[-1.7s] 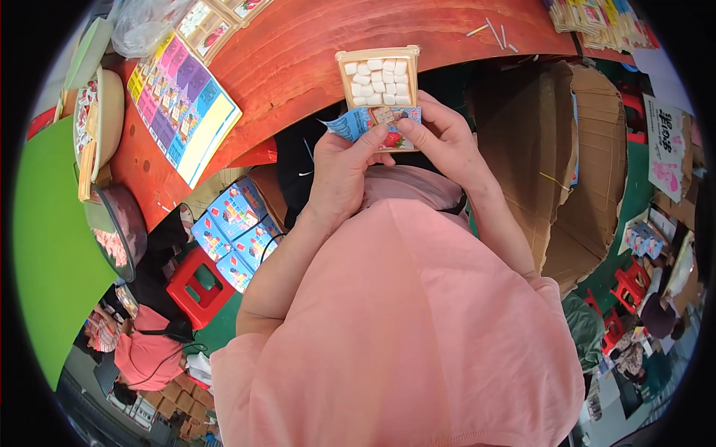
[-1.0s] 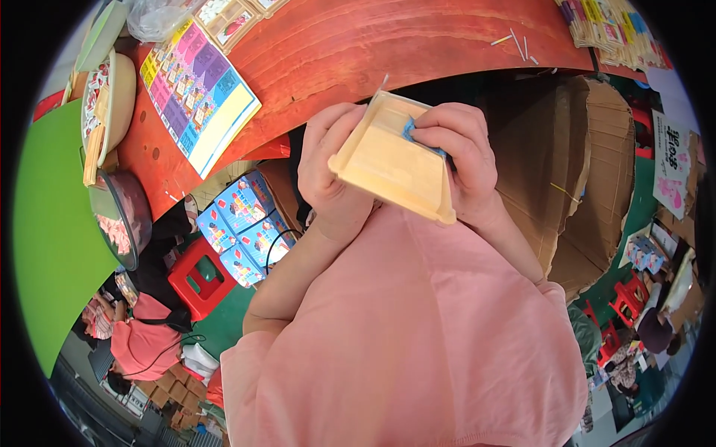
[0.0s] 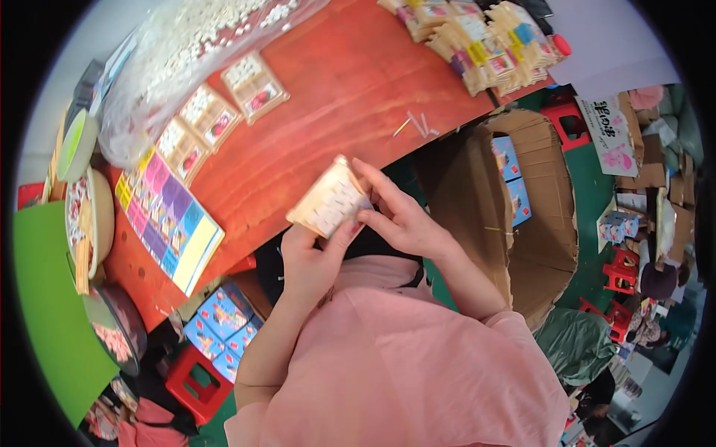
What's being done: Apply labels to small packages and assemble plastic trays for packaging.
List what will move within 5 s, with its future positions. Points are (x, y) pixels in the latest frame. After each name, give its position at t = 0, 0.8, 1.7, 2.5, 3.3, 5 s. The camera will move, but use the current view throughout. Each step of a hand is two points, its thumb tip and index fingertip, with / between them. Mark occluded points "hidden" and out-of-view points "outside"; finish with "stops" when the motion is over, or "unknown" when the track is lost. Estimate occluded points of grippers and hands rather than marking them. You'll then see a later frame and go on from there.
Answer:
beige plastic candy tray: (333, 201) (476, 33) (482, 39) stops
sheet of colorful labels: (168, 221) (168, 221) (178, 227) (195, 227) (183, 222) (197, 230)
blue label strip: (362, 208) (484, 45) hidden hidden hidden hidden
left hand: (346, 222)/(342, 206) (294, 192)/(297, 177) (201, 290)/(192, 292) (228, 290)/(222, 281) (207, 289)/(204, 280) (212, 313)/(211, 307)
right hand: (359, 220)/(350, 180) (481, 47)/(487, 32) (241, 268)/(211, 252) (220, 302)/(223, 295) (205, 296)/(206, 291) (213, 302)/(212, 298)

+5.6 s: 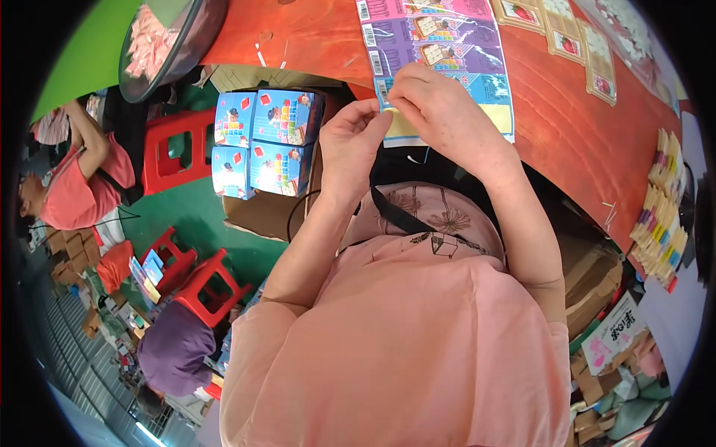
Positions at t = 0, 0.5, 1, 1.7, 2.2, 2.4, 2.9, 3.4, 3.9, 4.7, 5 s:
beige plastic candy tray: (599, 65) (599, 65) (599, 65) (599, 65) (599, 65) (599, 65) (599, 65) (578, 110) (599, 140) stops
sheet of colorful labels: (436, 47) (440, 49) (441, 40) (432, 27) (343, 1) outside (357, 8) stops
blue label strip: (475, 88) (477, 94) (477, 94) (462, 81) (553, 72) (655, 160) (526, 45) (530, 80) (569, 122) (580, 151) (579, 135)
left hand: (388, 113)/(386, 102) (382, 108)/(383, 102) (380, 105)/(383, 94) (377, 70)/(385, 75) (282, 40)/(285, 46) (295, 21)/(274, 24) (525, 27)/(535, 40) (516, 55)/(522, 63) (567, 103)/(568, 106) (571, 147)/(555, 110) (571, 132)/(557, 104)
right hand: (401, 104)/(402, 97) (398, 106)/(395, 98) (390, 95)/(395, 88) (401, 80)/(404, 76) (628, 113)/(624, 93) (676, 199)/(679, 190) (587, 80)/(591, 69) (591, 90)/(595, 78) (623, 174)/(629, 153) (616, 177)/(626, 166) (618, 155)/(620, 146)

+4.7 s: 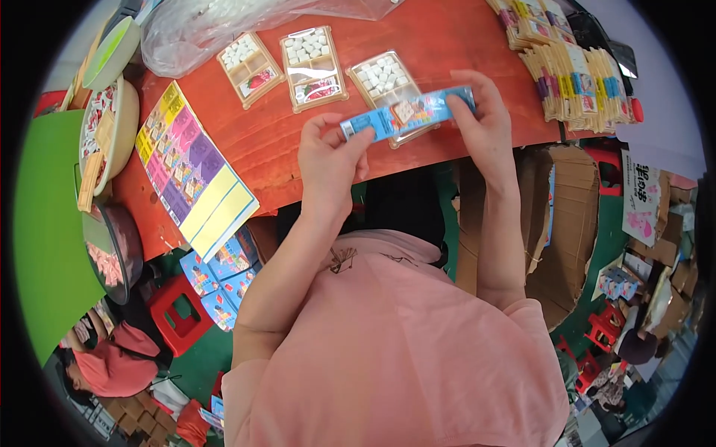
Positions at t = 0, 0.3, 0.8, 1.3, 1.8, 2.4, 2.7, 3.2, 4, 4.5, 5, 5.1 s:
beige plastic candy tray: (392, 95) (392, 95) (386, 119) (338, 186) (340, 187) (362, 186) (367, 171) (347, 230) (548, 67) (572, 63) (581, 76) (581, 76)
beige plastic candy tray: (313, 68) (313, 68) (313, 68) (313, 68) (313, 68) (313, 68) (313, 68) (313, 68) (313, 68) (313, 68) (303, 72) (299, 80)
blue label strip: (408, 113) (397, 101) (388, 122) (342, 193) (340, 199) (361, 204) (349, 189) (430, 144) (547, 90) (573, 75) hidden hidden
left hand: (372, 134)/(339, 118) (364, 121)/(334, 115) (357, 141)/(342, 131) (327, 213)/(308, 209) (340, 210)/(342, 194) (358, 214)/(359, 201) (336, 197)/(322, 195) (349, 229)/(342, 201) (482, 111)/(486, 95) (317, 132)/(317, 120) (278, 140)/(272, 128) (270, 154)/(262, 143)
right hand: (451, 99)/(453, 76) (435, 79)/(431, 68) (425, 119)/(404, 103) (376, 188)/(350, 172) (377, 180)/(363, 163) (382, 183)/(377, 173) (375, 199)/(374, 181) (388, 218)/(375, 198) (540, 105)/(566, 81) (571, 83)/(590, 75) (306, 65)/(305, 44) (295, 61)/(294, 39)

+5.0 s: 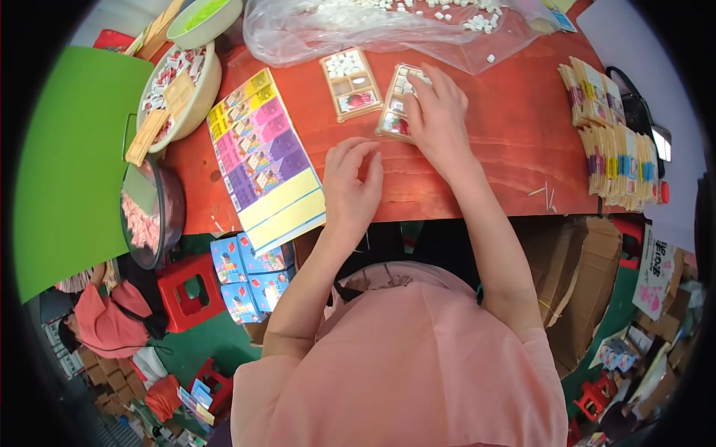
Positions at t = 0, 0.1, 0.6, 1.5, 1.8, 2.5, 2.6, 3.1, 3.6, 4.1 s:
beige plastic candy tray: (403, 103) (395, 109) (450, 147) (454, 140) stops
sheet of colorful labels: (266, 160) (266, 160) (278, 156) (328, 191) (323, 191) (315, 182) (316, 183) (312, 176) (275, 147) (273, 159)
purple label strip: (268, 178) (268, 178) (268, 178) (325, 202) (322, 203) (313, 195) (313, 194) (316, 185) (467, 106) (410, 182)
left hand: (372, 160)/(371, 148) (363, 171)/(359, 159) (275, 233)/(273, 232) (308, 250)/(306, 243) (304, 247)/(302, 245) (301, 238)/(299, 235) (302, 239)/(299, 235) (291, 233)/(291, 227) (227, 197)/(218, 195) (382, 195)/(398, 195)
right hand: (411, 99)/(415, 79) (400, 91)/(403, 69) (436, 132)/(430, 110) (306, 239)/(299, 236) (316, 244)/(303, 240) (298, 234)/(297, 230) (298, 237)/(296, 234) (296, 218)/(294, 214) (516, 133)/(509, 124) (444, 219)/(468, 187)

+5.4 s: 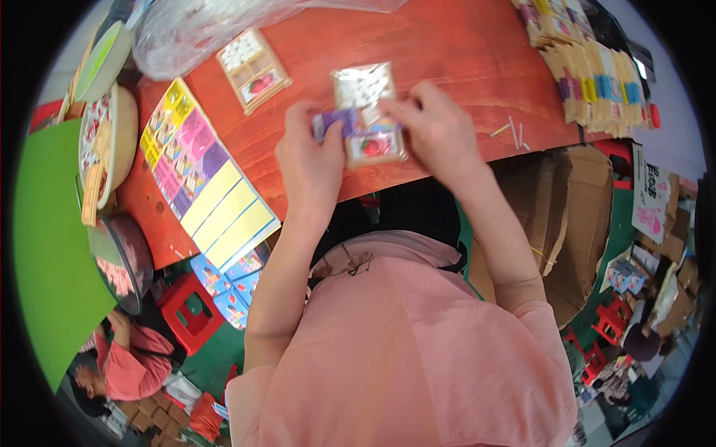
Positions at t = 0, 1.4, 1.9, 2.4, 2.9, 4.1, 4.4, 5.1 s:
beige plastic candy tray: (369, 114) (380, 194) (430, 148) (442, 151) (415, 160) (576, 51) (595, 50) (597, 70)
purple label strip: (352, 121) (370, 221) (401, 176) (417, 192) (424, 189) (594, 72) hidden hidden
left hand: (334, 124)/(314, 110) (373, 220)/(382, 204) (415, 187)/(406, 169) (405, 194)/(390, 169) (416, 201)/(422, 175) (409, 157)/(413, 140) (357, 176)/(362, 161) (297, 201)/(289, 190)
right hand: (408, 116)/(385, 106) (410, 208)/(409, 205) (441, 192)/(433, 168) (443, 199)/(452, 172) (444, 189)/(446, 157) (579, 66)/(594, 57) (573, 58)/(596, 44) (258, 99)/(256, 66)

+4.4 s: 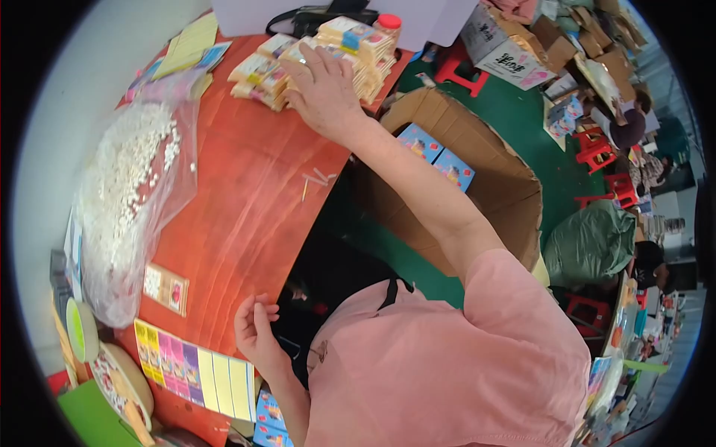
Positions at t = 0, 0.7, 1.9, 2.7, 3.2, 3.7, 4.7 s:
beige plastic candy tray: (309, 58) (327, 65) stops
beige plastic candy tray: (166, 288) (162, 300) (209, 320) stops
sheet of colorful labels: (195, 370) (195, 370) (237, 369) (231, 371) (231, 371) (233, 371) (239, 367)
left hand: (258, 305)/(254, 294) (246, 345)/(237, 342) (261, 395)/(259, 394) (252, 395)/(251, 394) (254, 394)/(251, 393) stops
right hand: (291, 94)/(288, 66) (183, 304)/(167, 286) (256, 398)/(251, 399) (249, 396)/(243, 398) stops

